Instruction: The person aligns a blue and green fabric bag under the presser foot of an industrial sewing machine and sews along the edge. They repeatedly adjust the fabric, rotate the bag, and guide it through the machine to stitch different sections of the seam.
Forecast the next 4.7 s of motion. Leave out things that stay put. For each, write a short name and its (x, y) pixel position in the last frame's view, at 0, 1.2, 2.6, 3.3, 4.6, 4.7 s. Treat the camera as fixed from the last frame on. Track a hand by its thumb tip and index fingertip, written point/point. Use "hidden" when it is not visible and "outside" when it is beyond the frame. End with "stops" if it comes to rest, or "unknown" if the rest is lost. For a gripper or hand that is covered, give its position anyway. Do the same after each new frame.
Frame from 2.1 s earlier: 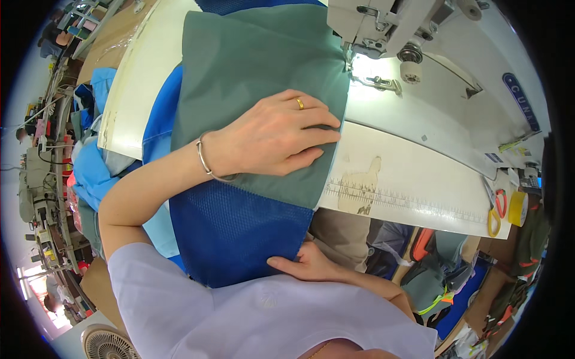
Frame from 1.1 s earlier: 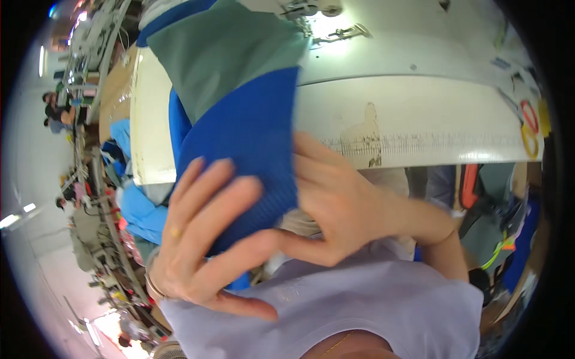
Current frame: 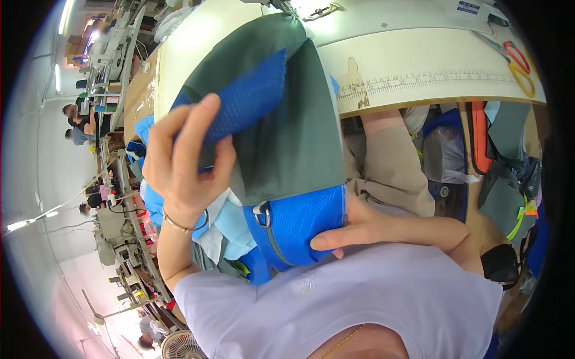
blue and green fabric bag: (274, 144) (267, 142) (261, 104) (247, 97) (242, 90) (241, 90)
left hand: (215, 138)/(208, 105) (191, 151)/(212, 123) (239, 33)/(225, 19) (306, 98)/(294, 75) (275, 69)/(270, 68) (273, 69)/(268, 68)
right hand: (308, 243)/(295, 233) (321, 184)/(312, 190) (301, 191)/(302, 190) (295, 197)/(296, 193) (310, 68)/(299, 45) (310, 68)/(299, 45)

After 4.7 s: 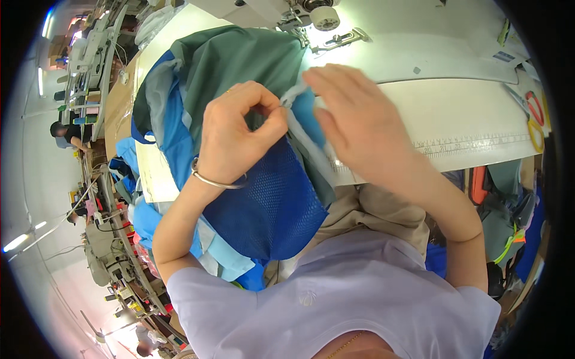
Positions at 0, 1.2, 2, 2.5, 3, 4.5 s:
blue and green fabric bag: (238, 144) (238, 139) (246, 141) (246, 139) (247, 128) (237, 120)
left hand: (277, 115)/(270, 114) (300, 116)/(303, 103) (299, 113)/(312, 89) (304, 118)/(323, 94) (300, 108)/(320, 83) (287, 113)/(311, 91)
right hand: (323, 116)/(313, 85) (348, 119)/(324, 100) (346, 118)/(332, 104) (348, 124)/(336, 110) (346, 116)/(333, 102) (339, 169)/(343, 155)

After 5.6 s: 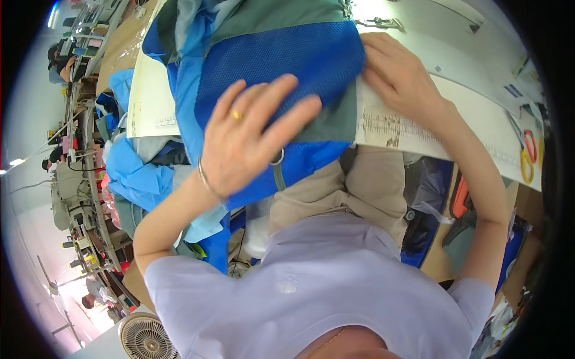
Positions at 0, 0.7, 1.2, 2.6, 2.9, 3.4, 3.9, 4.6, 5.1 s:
blue and green fabric bag: (261, 72) (277, 87) (273, 87) (273, 101) (269, 88) (277, 77) (276, 95) (273, 78) (262, 86)
left hand: (269, 124)/(299, 101) (297, 114)/(305, 111) (247, 100)/(248, 91) (297, 137)/(336, 127) (279, 131)/(313, 120) (321, 130)/(353, 105) (339, 68)/(342, 70) (317, 132)/(323, 126) (326, 118)/(340, 114)
right hand: (365, 66)/(356, 51) (306, 190)/(299, 187) (284, 199)/(305, 200) (333, 219)/(337, 216) (326, 187)/(320, 171) (316, 201)/(318, 177) (319, 205)/(315, 182) (365, 157)/(357, 129) (369, 124)/(362, 98)

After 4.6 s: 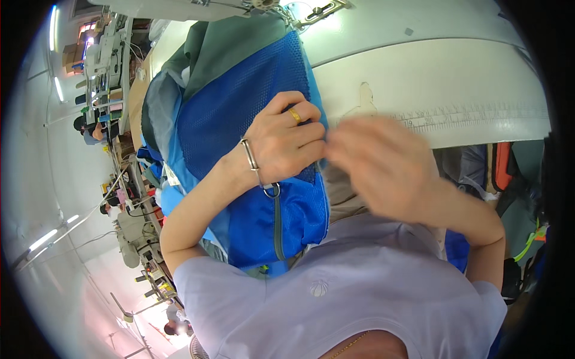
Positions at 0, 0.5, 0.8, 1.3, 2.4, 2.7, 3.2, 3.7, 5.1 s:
left hand: (307, 154)/(310, 149) (314, 138)/(321, 132) (303, 136)/(314, 115) (299, 134)/(322, 101) (304, 126)/(324, 102) (299, 117)/(320, 92) (294, 164)/(308, 138) (285, 155)/(290, 139) (308, 104)/(315, 78)
right hand: (355, 171)/(333, 149) (358, 130)/(339, 106) (354, 136)/(337, 116) (351, 147)/(339, 126) (361, 140)/(340, 123) (359, 132)/(338, 112) (353, 184)/(337, 180) (345, 178)/(333, 168) (351, 163)/(334, 151)

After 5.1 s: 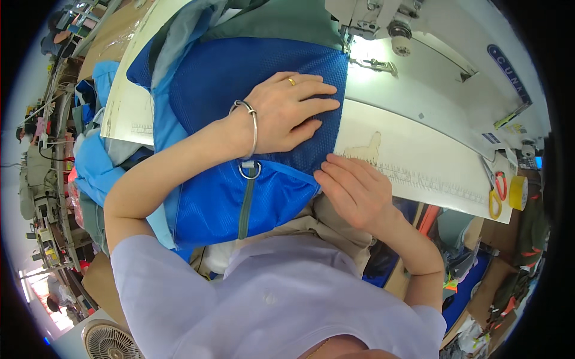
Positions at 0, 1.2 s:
blue and green fabric bag: (247, 99) (257, 77)
left hand: (312, 121)/(336, 104) (326, 52)/(331, 41)
right hand: (329, 187)/(323, 172) (347, 107)/(341, 94)

